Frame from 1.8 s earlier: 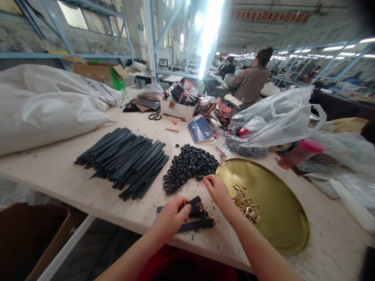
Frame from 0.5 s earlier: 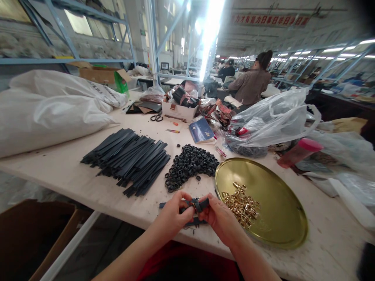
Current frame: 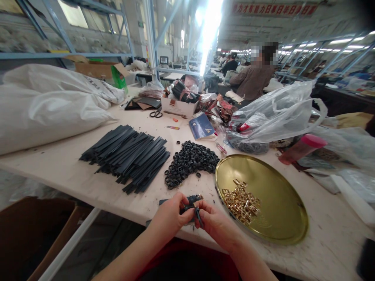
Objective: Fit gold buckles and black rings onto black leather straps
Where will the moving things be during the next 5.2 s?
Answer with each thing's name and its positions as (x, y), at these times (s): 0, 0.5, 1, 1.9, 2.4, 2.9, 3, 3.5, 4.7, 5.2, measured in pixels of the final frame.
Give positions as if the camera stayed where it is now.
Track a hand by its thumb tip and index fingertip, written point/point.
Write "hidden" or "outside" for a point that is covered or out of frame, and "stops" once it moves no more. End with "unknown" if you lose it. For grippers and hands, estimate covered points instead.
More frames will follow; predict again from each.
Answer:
black leather strap with gold buckle: (195, 212) (196, 211) (194, 226) (178, 208) (179, 210) (179, 210) (179, 210) hidden hidden hidden
black leather strap: hidden hidden hidden hidden hidden (144, 175) (172, 182) (178, 212) (180, 214) (171, 197)
black keeper ring: (196, 211) (198, 211) (196, 225) hidden hidden hidden hidden hidden hidden hidden
black keeper ring: hidden hidden hidden hidden hidden hidden hidden (197, 175) (203, 218) (202, 218)
left hand: (194, 211)/(188, 208) (198, 216)/(197, 213) (198, 226)/(200, 222) (151, 175)/(151, 175) (151, 175)/(149, 177) (155, 176)/(156, 174) (163, 187)/(168, 181) (186, 205)/(189, 204) (181, 201)/(185, 197) (170, 190)/(167, 185)
right hand: (198, 211)/(195, 212) (200, 205)/(203, 200) (199, 221)/(198, 223) (192, 209)/(192, 198) (198, 210)/(201, 195) (207, 200)/(205, 190) (208, 195)/(205, 185) (199, 175)/(197, 177) (205, 215)/(203, 219) (205, 216)/(205, 219)

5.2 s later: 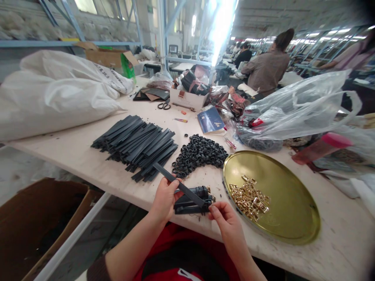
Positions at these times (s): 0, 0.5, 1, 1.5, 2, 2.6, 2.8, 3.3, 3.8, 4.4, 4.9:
black leather strap: (179, 186) (156, 188) (160, 185) (181, 243) (191, 213) (206, 203) (195, 192) (203, 189) (196, 191) (193, 192) (199, 193)
black keeper ring: (210, 208) (200, 212) (188, 217) (210, 218) (205, 207) hidden hidden hidden hidden hidden hidden
gold buckle: hidden hidden hidden hidden hidden hidden hidden (226, 174) (205, 189) (205, 195) (207, 197)
left hand: (179, 179)/(175, 175) (155, 183)/(151, 180) (160, 181)/(157, 178) (189, 214)/(196, 217) (197, 212)/(198, 224) (202, 204)/(204, 197) (199, 194)/(197, 202) (208, 190)/(207, 197) (205, 193)/(203, 193) (201, 196)/(199, 200) (200, 196)/(199, 205)
right hand: (213, 207)/(213, 209) (183, 209)/(177, 210) (188, 213)/(188, 212) (206, 214)/(206, 214) (209, 204)/(203, 200) (205, 208)/(202, 204) (236, 180)/(233, 182) (228, 175)/(228, 178) (205, 190)/(206, 189) (211, 199)/(208, 189) (208, 200)/(207, 186)

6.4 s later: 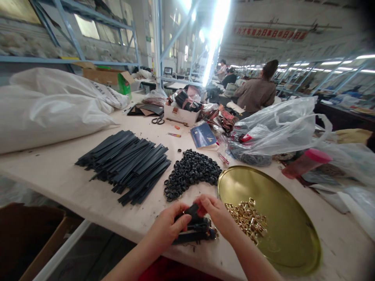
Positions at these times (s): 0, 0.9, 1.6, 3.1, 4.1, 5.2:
black leather strap: (189, 213) (183, 207) (191, 224) (198, 236) (199, 239) (196, 248)
gold buckle: hidden hidden (190, 227) (213, 225) (213, 233) (212, 245)
black keeper ring: hidden (198, 203) (196, 222) (202, 235) (202, 237) (199, 249)
left hand: (190, 216)/(189, 215) (188, 206)/(188, 212) (190, 227)/(195, 222) (203, 246)/(204, 236) (198, 252)/(209, 249) (196, 253)/(203, 231)
right hand: (199, 195)/(196, 205) (194, 206)/(198, 208) (197, 219)/(196, 218) (206, 223)/(201, 227) (203, 231)/(202, 231) (205, 243)/(194, 241)

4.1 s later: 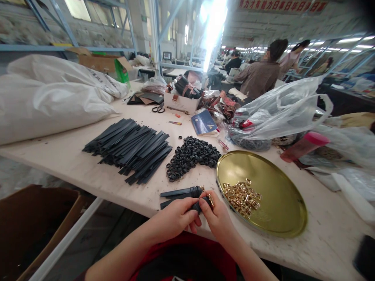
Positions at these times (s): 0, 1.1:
black leather strap: (197, 206) (195, 213)
gold buckle: (210, 201) (209, 211)
black keeper ring: (200, 205) (197, 214)
left hand: (196, 215)/(205, 214) (194, 216)/(201, 201)
right hand: (201, 200)/(200, 201) (202, 209)/(193, 209)

